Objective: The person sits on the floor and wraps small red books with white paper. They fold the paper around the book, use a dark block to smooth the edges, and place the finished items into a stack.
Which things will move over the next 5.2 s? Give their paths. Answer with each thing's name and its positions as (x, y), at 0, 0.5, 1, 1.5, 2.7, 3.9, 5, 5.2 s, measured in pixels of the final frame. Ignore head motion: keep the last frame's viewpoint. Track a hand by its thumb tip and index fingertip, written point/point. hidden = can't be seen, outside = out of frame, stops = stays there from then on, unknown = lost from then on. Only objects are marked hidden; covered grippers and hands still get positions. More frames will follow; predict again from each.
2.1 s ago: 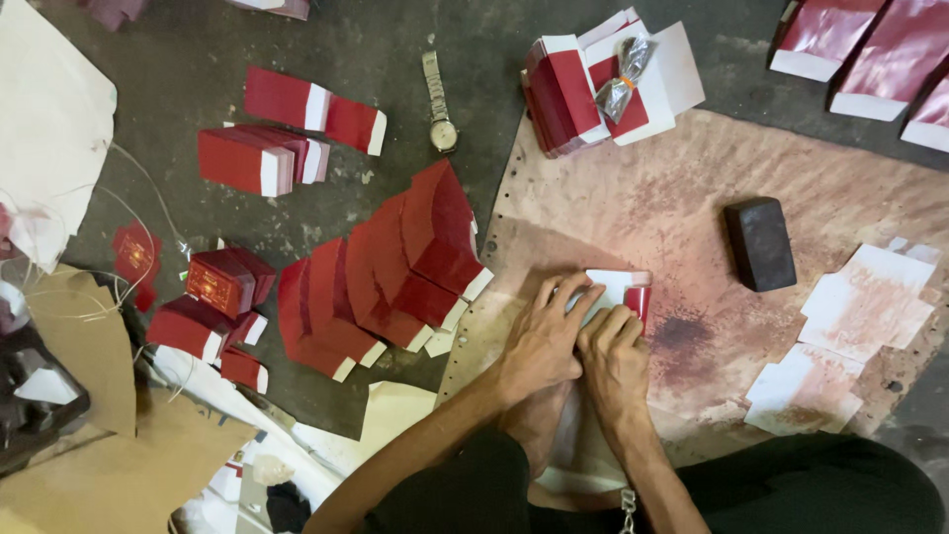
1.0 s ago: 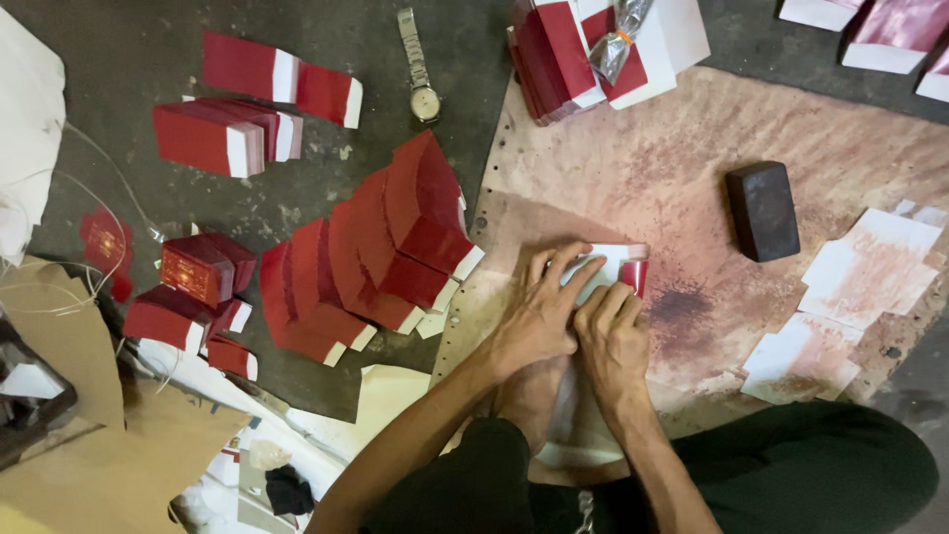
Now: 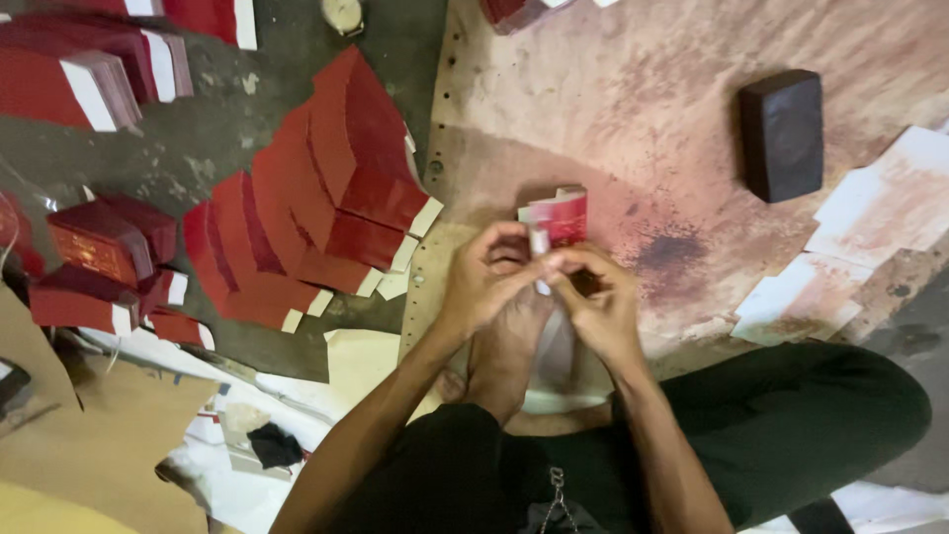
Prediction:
stack of red and white folded card blanks: (552, 231) (562, 231) (585, 215) (577, 218) (576, 227) (567, 248) (591, 262) (584, 250)
left hand: (554, 269)/(545, 239) (548, 255)/(551, 236) (594, 252)/(576, 241) (595, 244)/(583, 234) (605, 238)/(581, 229) (596, 247)/(555, 207) (573, 277)/(565, 230) (567, 290)/(566, 231)
right hand: (554, 276)/(559, 261) (553, 271)/(565, 222) (616, 278)/(615, 228) (616, 273)/(609, 219) (754, 164)/(787, 115) (643, 287)/(634, 241) (608, 276)/(627, 278) (597, 275)/(620, 271)

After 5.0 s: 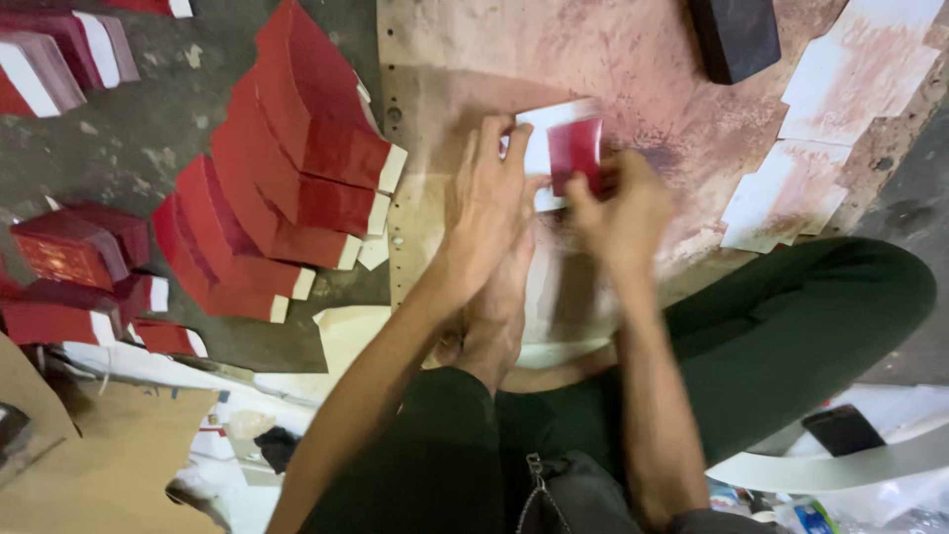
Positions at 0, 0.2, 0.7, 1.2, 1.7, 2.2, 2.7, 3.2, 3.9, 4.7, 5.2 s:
stack of red and white folded card blanks: (555, 153) (544, 139) (539, 128) (535, 121) (549, 114) (524, 133) (528, 79) (547, 145) (545, 146) (536, 119) (540, 99)
dark rectangular smoothing block: (735, 27) (735, 27) (735, 27) (735, 27) (735, 27) (735, 27) (735, 27) (735, 27) (735, 27) (694, 21) (600, 89)
left hand: (540, 175)/(523, 123) (534, 188)/(521, 119) (536, 252)/(567, 157) (547, 241)/(573, 149) (548, 241)/(570, 151) (551, 222)/(570, 132) (554, 207)/(579, 119) (549, 215)/(567, 164) (537, 213)/(576, 169) (528, 201)/(571, 144) (540, 198)/(553, 154)
right hand: (574, 164)/(594, 162) (562, 164)/(585, 156) (584, 100)/(629, 81) (585, 115)/(615, 111) (564, 102)/(586, 101) (581, 103)/(599, 103) (599, 141)/(610, 138) (657, 5)/outside outside (663, 64)/(734, 7) (592, 102)/(652, 59)

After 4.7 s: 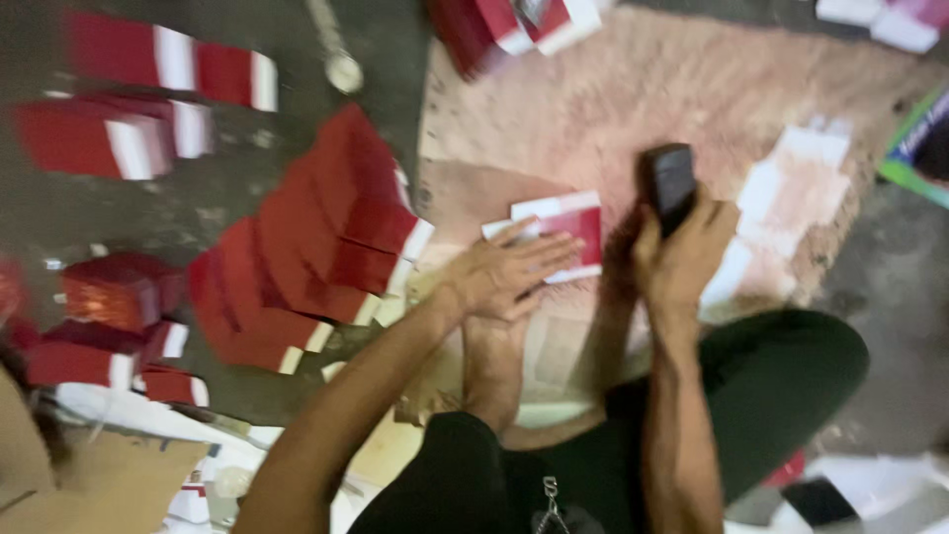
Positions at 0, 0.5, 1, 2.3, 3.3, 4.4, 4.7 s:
stack of red and white folded card blanks: (552, 234) (555, 221) (560, 197) (548, 224) (519, 306) (540, 302) (579, 258)
dark rectangular smoothing block: (670, 185) (601, 219) (634, 203) (702, 169) stops
left hand: (538, 297)/(578, 257) (550, 295)/(562, 262) (539, 299)/(552, 264) (589, 243)/(560, 198) (498, 310)/(495, 282) (507, 330)/(530, 288) (545, 282)/(559, 244)
right hand: (648, 210)/(698, 183) (597, 228)/(641, 206) (607, 210)/(649, 188) (586, 257)/(589, 234) (568, 346)/(548, 264) (580, 306)/(584, 300) (614, 251)/(629, 246)

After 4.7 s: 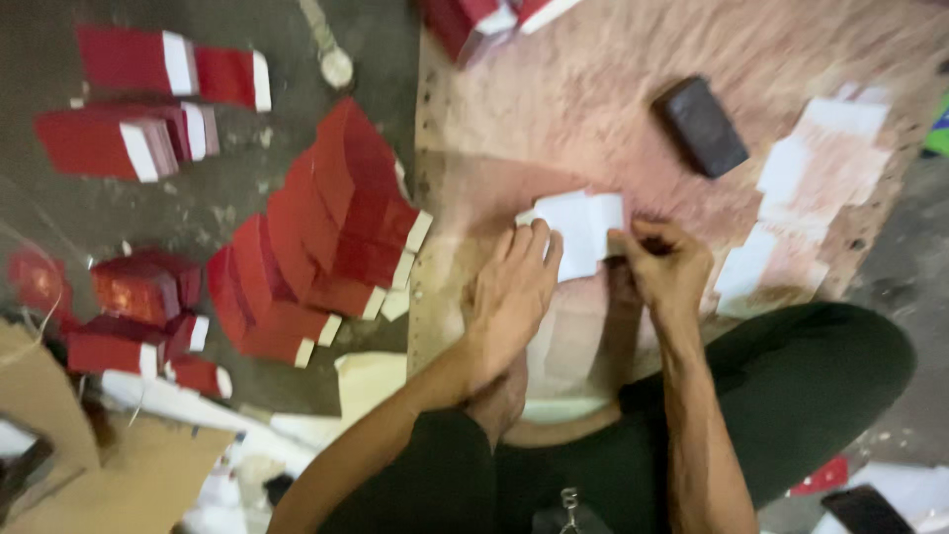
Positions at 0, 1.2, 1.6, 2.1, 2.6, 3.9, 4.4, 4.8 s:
stack of red and white folded card blanks: (575, 233) (543, 206) (537, 227) (545, 228) (542, 225) (560, 231) (546, 228) (534, 243)
left hand: (542, 260)/(552, 220) (533, 258)/(524, 247) (548, 238)/(531, 231) (556, 237)/(538, 229) (560, 232)/(539, 227) (536, 262)/(528, 201) (548, 327)/(573, 250) (563, 319)/(581, 252)
right hand: (612, 222)/(630, 216) (561, 266)/(555, 226) (575, 270)/(560, 214) (595, 216)/(599, 160) (676, 164)/(681, 147) (569, 254)/(588, 251) (599, 252)/(660, 211) (564, 237)/(611, 202)

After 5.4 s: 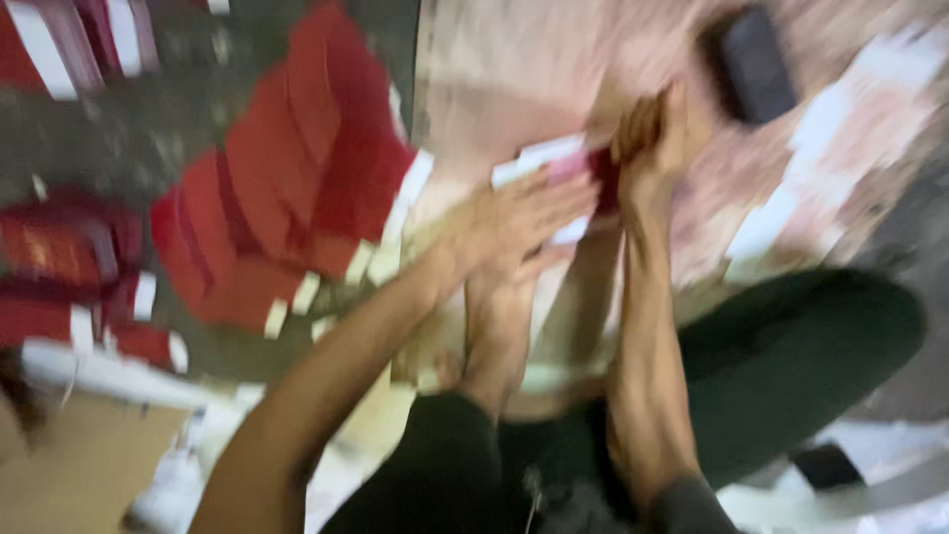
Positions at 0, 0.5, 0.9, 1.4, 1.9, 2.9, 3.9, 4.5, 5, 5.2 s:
stack of red and white folded card blanks: (560, 184) (564, 152) (559, 150) (561, 148) (560, 168) (568, 165) outside outside stops
dark rectangular smoothing block: (749, 64) (749, 64) (749, 64) (649, 124) (648, 147) (755, 26) (788, 98) stops
left hand: (580, 250)/(606, 190) (562, 223)/(592, 172) (563, 216)/(589, 165) (561, 230)/(577, 180) (562, 243)/(570, 195) (585, 197)/(521, 129) (547, 203)/(527, 170) (570, 209)/(558, 179) (437, 83)/(405, 65) outside
right hand: (621, 145)/(673, 121) (646, 102)/(691, 83) (725, 63)/(755, 53) (642, 100)/(693, 72) (628, 126)/(669, 101) (700, 117)/(733, 63) outside outside (593, 193)/(601, 171) (571, 212)/(576, 194)

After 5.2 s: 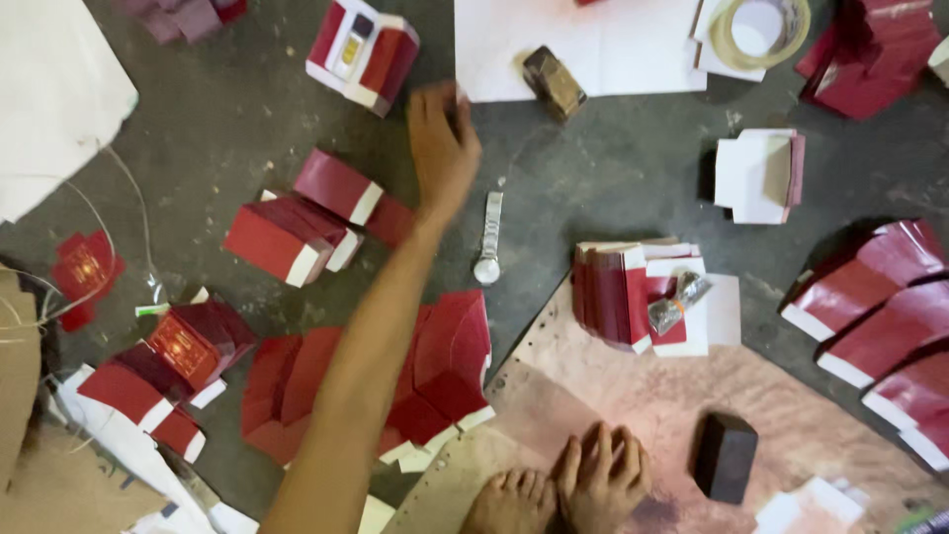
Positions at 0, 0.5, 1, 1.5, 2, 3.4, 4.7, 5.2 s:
left hand: (469, 109)/(461, 102) (479, 87)/(454, 76) (474, 76)/(444, 70) (483, 67)/(446, 51) (488, 74)/(454, 55) (482, 73)/(447, 54) (487, 67)/(451, 48) (490, 73)/(455, 53)
right hand: (581, 441)/(593, 432) (553, 382)/(565, 362) (523, 358)/(531, 328) (586, 414)/(601, 394) (541, 332)/(550, 301) (605, 187)/(613, 149) (607, 179)/(611, 140) (609, 181)/(613, 141)

